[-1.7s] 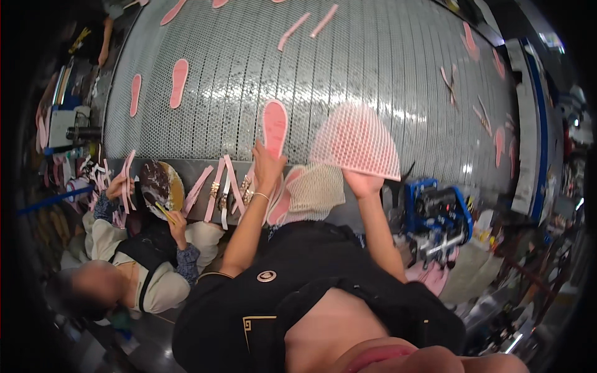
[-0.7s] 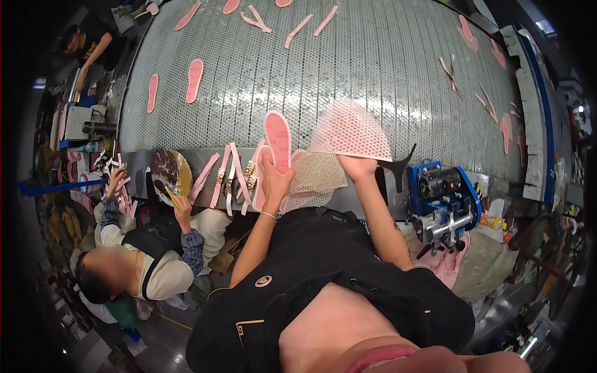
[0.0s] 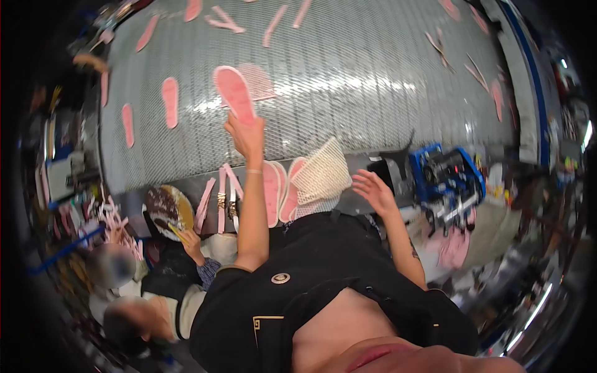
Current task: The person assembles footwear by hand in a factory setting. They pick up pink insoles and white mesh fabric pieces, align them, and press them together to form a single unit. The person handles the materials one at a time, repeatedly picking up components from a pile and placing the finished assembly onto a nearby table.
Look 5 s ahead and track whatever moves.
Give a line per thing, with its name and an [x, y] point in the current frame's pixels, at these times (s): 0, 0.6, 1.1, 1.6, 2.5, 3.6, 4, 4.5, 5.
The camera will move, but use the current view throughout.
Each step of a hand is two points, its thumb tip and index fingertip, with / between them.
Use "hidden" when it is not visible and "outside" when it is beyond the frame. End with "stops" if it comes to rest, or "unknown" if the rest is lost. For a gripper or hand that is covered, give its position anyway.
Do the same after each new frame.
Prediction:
pink insole: [235, 94] [332, 140] stops
pinkish-white mesh piece: hidden hidden hidden [454, 250] [449, 256] [420, 246] [417, 226] [412, 216] [415, 202]
left hand: [262, 120]/[231, 114] [314, 171]/[300, 149] [351, 218]/[346, 197] [359, 209]/[359, 188] [362, 225]/[367, 208] [429, 228]/[425, 233] [423, 206]/[418, 209] [403, 229]/[402, 234] [405, 226]/[406, 216]
right hand: [375, 174]/[360, 172] [422, 246]/[426, 246] [424, 232]/[430, 231] [455, 255]/[451, 255] [441, 261]/[435, 262] [423, 257]/[422, 253] [426, 236]/[422, 236] [433, 224]/[431, 221] [430, 234]/[428, 226]

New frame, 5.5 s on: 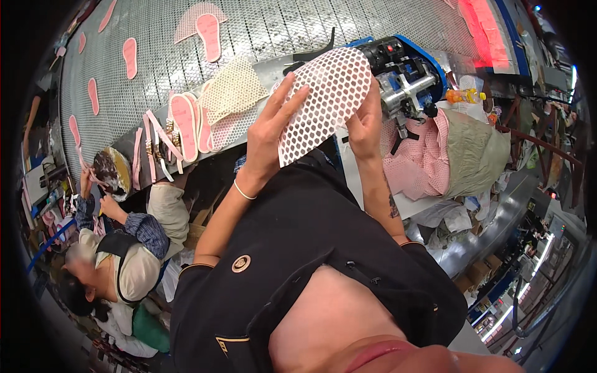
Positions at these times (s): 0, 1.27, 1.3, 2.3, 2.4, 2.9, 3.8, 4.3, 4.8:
pink insole: [130, 58] [130, 58] [130, 58] [141, 54] [148, 44] [186, 36] stops
pinkish-white mesh piece: [324, 101] [259, 34] [258, 32] [171, 24] stops
pinkish-white mesh piece: hidden hidden hidden hidden hidden hidden [415, 182] [427, 184] [390, 165]
left hand: [300, 117]/[309, 89] [179, 49]/[173, 40] [167, 48]/[159, 42] [156, 65]/[135, 74] [164, 56]/[145, 63] [213, 57]/[197, 40] [348, 158]/[355, 150] [393, 177]/[387, 183] [380, 148]/[380, 149]
right hand: [343, 103]/[357, 67] [271, 30]/[253, 27] [271, 27]/[252, 25] [215, 58]/[207, 68] [238, 67]/[231, 76] [363, 171]/[362, 172] [411, 186]/[420, 188] [431, 192]/[432, 185] [408, 190]/[404, 169]

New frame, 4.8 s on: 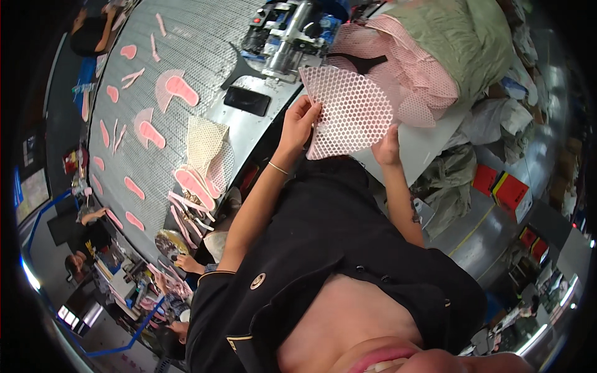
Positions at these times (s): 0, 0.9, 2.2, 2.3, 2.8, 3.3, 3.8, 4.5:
pinkish-white mesh piece: [345, 112] [289, 101] [314, 110] [301, 102] [283, 104] [233, 100] [197, 111] [130, 146]
left hand: [320, 105]/[324, 104] [264, 88]/[270, 94] [279, 89]/[281, 91] [265, 87]/[266, 89] [281, 118]/[287, 123] [237, 116]/[246, 119] [178, 137]/[178, 132] [152, 181]/[147, 196]
right hand: [385, 123]/[369, 103] [305, 102]/[299, 106] [325, 131]/[322, 119] [315, 121]/[312, 114] [306, 88]/[308, 98] [253, 117]/[236, 105] [192, 117]/[188, 110] [125, 151]/[127, 151]

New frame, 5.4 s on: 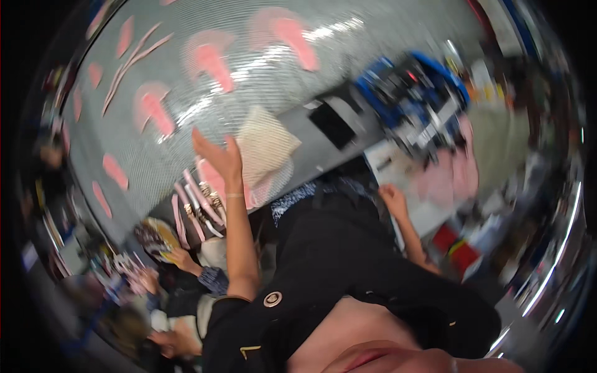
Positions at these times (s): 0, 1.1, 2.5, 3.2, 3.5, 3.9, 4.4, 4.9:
pink insole: [115, 172] [115, 172] [115, 172] [115, 172] [115, 172] [115, 172] [115, 172] [132, 154]
pinkish-white mesh piece: hidden [435, 192] [378, 158] [364, 159] [365, 174] [284, 149] [212, 89] [136, 116]
left hand: [227, 136]/[195, 130] [426, 199]/[429, 190] [372, 169]/[373, 168] [367, 175]/[364, 157] [352, 200]/[349, 177] [284, 185]/[256, 157] [156, 149]/[144, 144] [143, 161]/[130, 172]
right hand: [381, 191]/[382, 187] [444, 205]/[448, 193] [411, 156]/[408, 156] [393, 178]/[390, 160] [365, 192]/[360, 165] [288, 155]/[276, 139] [225, 70]/[205, 80] [133, 100]/[122, 113]

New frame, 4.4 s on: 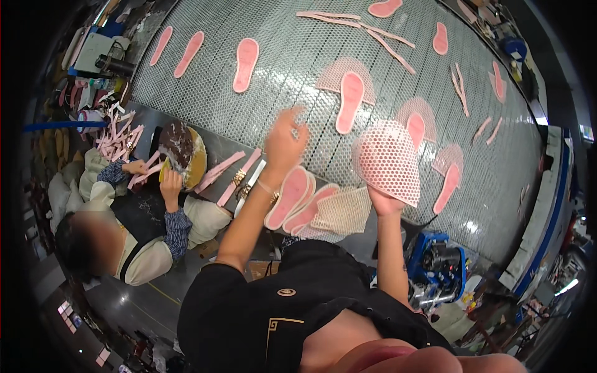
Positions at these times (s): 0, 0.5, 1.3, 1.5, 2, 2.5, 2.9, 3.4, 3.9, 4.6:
pink insole: [245, 64] [246, 66] [279, 85] [285, 82] stops
pinkish-white mesh piece: [388, 161] [308, 69] [286, 56] stops
pinkish-white mesh piece: hidden hidden hidden hidden hidden [402, 313] [409, 333] [389, 326] [376, 313] [384, 312]
left hand: [305, 128]/[301, 109] [248, 86]/[227, 76] [303, 130]/[282, 107] [323, 185]/[312, 161] [339, 251]/[345, 234] [360, 283]/[371, 276] [386, 333]/[393, 326] [387, 322]/[391, 320] [387, 306]/[382, 305] [403, 296]/[397, 297]
right hand: [408, 167]/[391, 149] [331, 62]/[309, 52] [361, 231]/[354, 225] [358, 261]/[356, 255] [377, 291]/[388, 293] [390, 319]/[393, 318] [396, 340]/[402, 339] [391, 337]/[404, 331] [375, 323]/[375, 317] [383, 325]/[383, 320]

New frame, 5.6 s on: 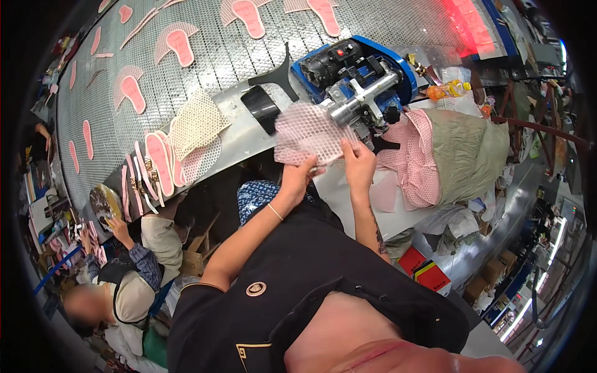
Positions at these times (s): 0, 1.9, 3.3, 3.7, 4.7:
pink insole: [88, 139] [96, 138] [117, 120] stops
pinkish-white mesh piece: [311, 135] [78, 113] [113, 107] stops
pinkish-white mesh piece: [383, 193] [383, 193] [383, 193] [380, 180] [323, 171]
left hand: [312, 155]/[310, 149] [106, 149]/[101, 154] [219, 145]/[214, 136] [268, 161]/[266, 163] [328, 154]/[328, 160]
right hand: [343, 141]/[342, 146] [95, 97]/[90, 101] [332, 186]/[337, 179] [379, 180]/[399, 176] [346, 196]/[340, 191]

